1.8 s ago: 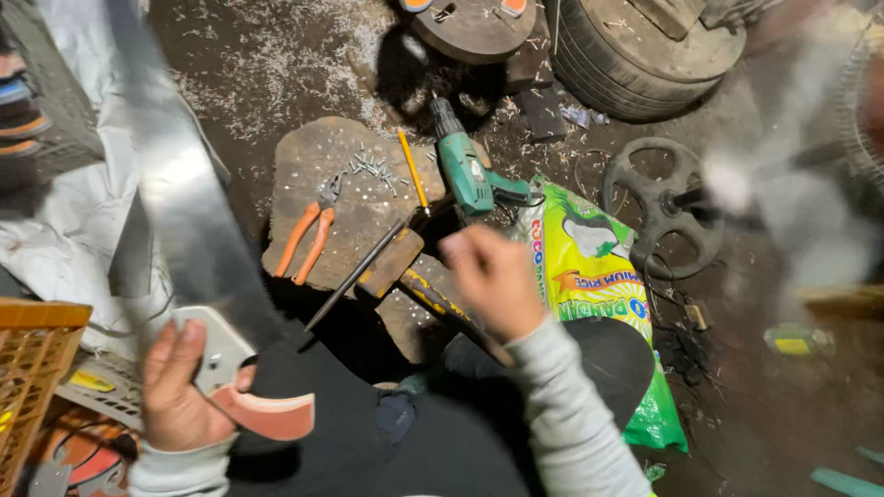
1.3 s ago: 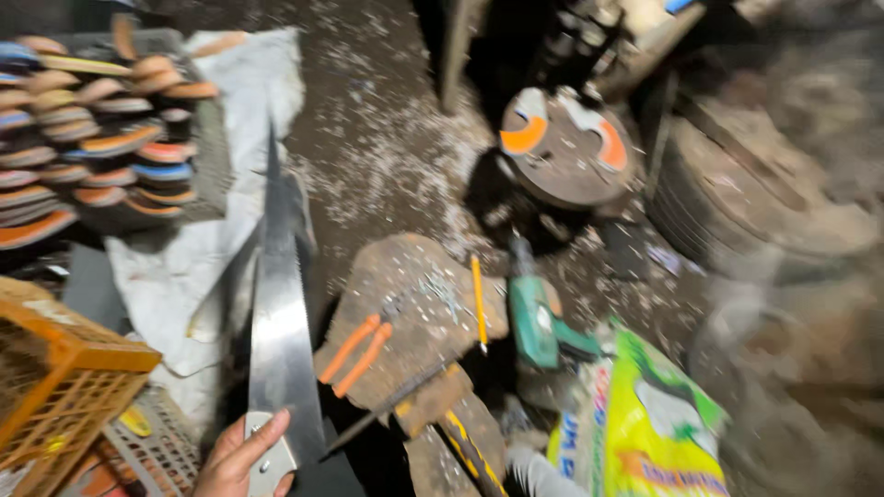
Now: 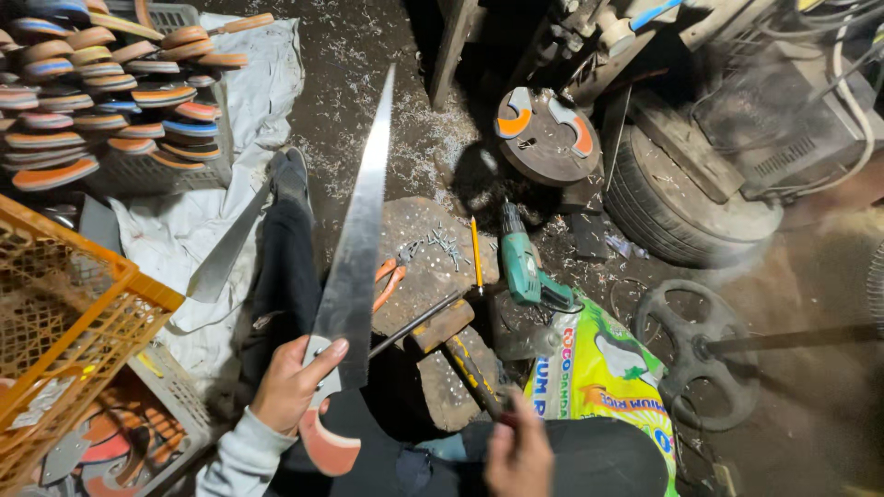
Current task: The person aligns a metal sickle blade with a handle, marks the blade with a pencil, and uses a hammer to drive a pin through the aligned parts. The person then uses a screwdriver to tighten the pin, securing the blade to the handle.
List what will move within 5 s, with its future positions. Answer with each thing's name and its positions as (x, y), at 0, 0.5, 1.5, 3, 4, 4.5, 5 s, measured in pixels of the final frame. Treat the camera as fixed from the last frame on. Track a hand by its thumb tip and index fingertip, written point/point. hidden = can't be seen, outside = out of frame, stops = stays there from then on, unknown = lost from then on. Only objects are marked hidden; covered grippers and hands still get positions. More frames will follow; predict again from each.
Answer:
long pointed blade with grey and orange handle: (354, 276) (385, 262) (391, 287) (396, 282) (399, 291) stops
screwdriver with red and black handle: (508, 409) (422, 425) (441, 429) (441, 432) (435, 447) (436, 448) (428, 444)
left hand: (343, 344)/(340, 364) (349, 337)/(337, 343) (352, 347)/(335, 356) (353, 353)/(341, 359) stops
right hand: (503, 421)/(514, 387) (452, 462)/(449, 433) (486, 465)/(495, 440) (485, 492)/(511, 458) outside/(479, 479) (492, 485)/(497, 462) outside/(492, 469)

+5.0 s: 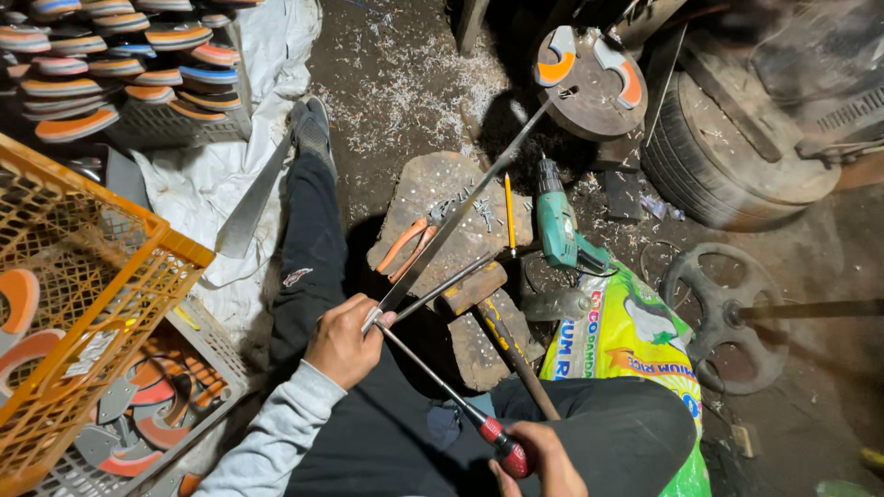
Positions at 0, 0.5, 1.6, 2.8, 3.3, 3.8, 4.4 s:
long pointed blade with grey and orange handle: (434, 246) (437, 241) (452, 252) (406, 234) (425, 239) (433, 247) (434, 250)
screwdriver with red and black handle: (459, 400) (463, 395) (462, 420) (456, 406) (457, 405) (472, 405) (465, 405)
left hand: (388, 315)/(377, 319) (388, 311)/(381, 312) (393, 330)/(382, 333) (388, 316)/(370, 320) (390, 324)/(379, 315) (392, 331)/(386, 310) (389, 335)/(389, 316)
right hand: (509, 458)/(522, 428) (503, 461)/(530, 432) (497, 461)/(496, 456) (488, 442)/(484, 428) (497, 451)/(504, 415) (527, 445)/(533, 420) (534, 451)/(538, 428)

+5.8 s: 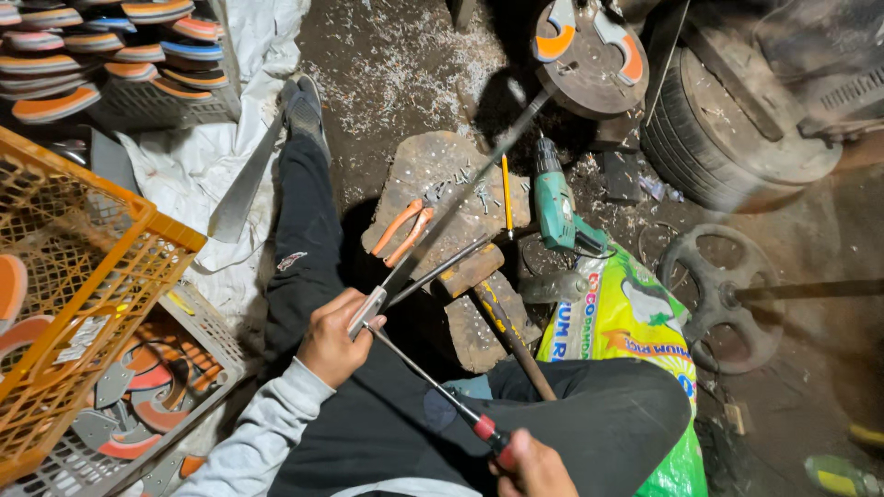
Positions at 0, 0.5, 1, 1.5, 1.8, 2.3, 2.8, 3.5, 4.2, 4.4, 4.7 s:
long pointed blade with grey and orange handle: (431, 237) (446, 241) (457, 238) (459, 251) (461, 233) (473, 219) (465, 223) (443, 237) (452, 247) (500, 233) (451, 238)
screwdriver with red and black handle: (454, 402) (461, 411) (461, 415) (464, 413) (456, 416) (457, 410) (453, 423) (459, 407) (463, 421) (455, 427) (463, 417)
left hand: (380, 318)/(374, 308) (388, 322)/(386, 309) (395, 328)/(396, 310) (397, 327)/(400, 307) (390, 315)/(390, 297) (391, 313)/(389, 297) (385, 323)/(385, 306) (381, 319)/(379, 304) (387, 331)/(384, 321) (390, 330)/(390, 312) (384, 327)/(385, 314)
right hand: (523, 427)/(522, 428) (497, 456)/(504, 428) (501, 458)/(500, 438) (506, 454)/(503, 439) (492, 440)/(482, 436) (510, 427)/(486, 453) (505, 431)/(489, 439) (491, 447)/(504, 432) (500, 469)/(506, 454) (482, 454)/(488, 443) (515, 444)/(520, 447)

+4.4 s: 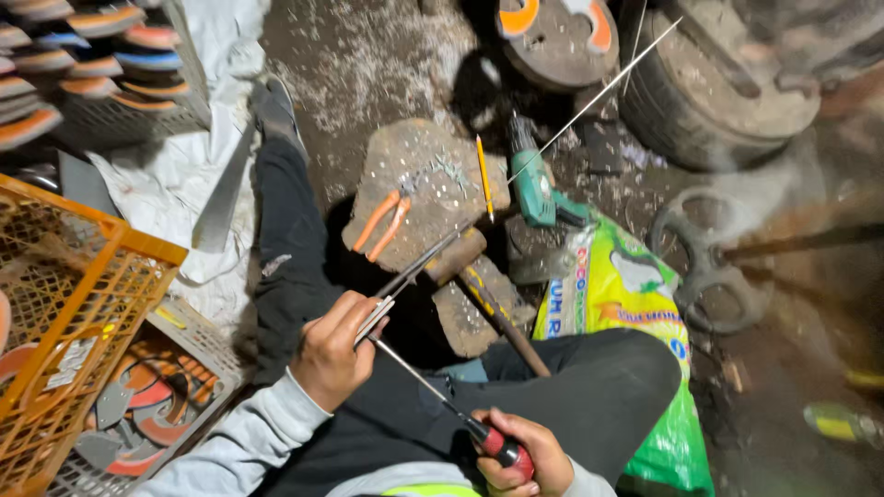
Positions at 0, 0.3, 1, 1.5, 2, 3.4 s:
long pointed blade with grey and orange handle: (477, 214) (430, 224) (445, 211) (433, 198) (433, 207) (423, 242)
screwdriver with red and black handle: (453, 409) (458, 397) (455, 401) (456, 387) (453, 394) (452, 419)
right hand: (481, 432)/(487, 421) (511, 418)/(515, 421) (483, 432)/(484, 415) (502, 439)/(502, 415) (492, 437)/(495, 409) (482, 454)/(490, 440)

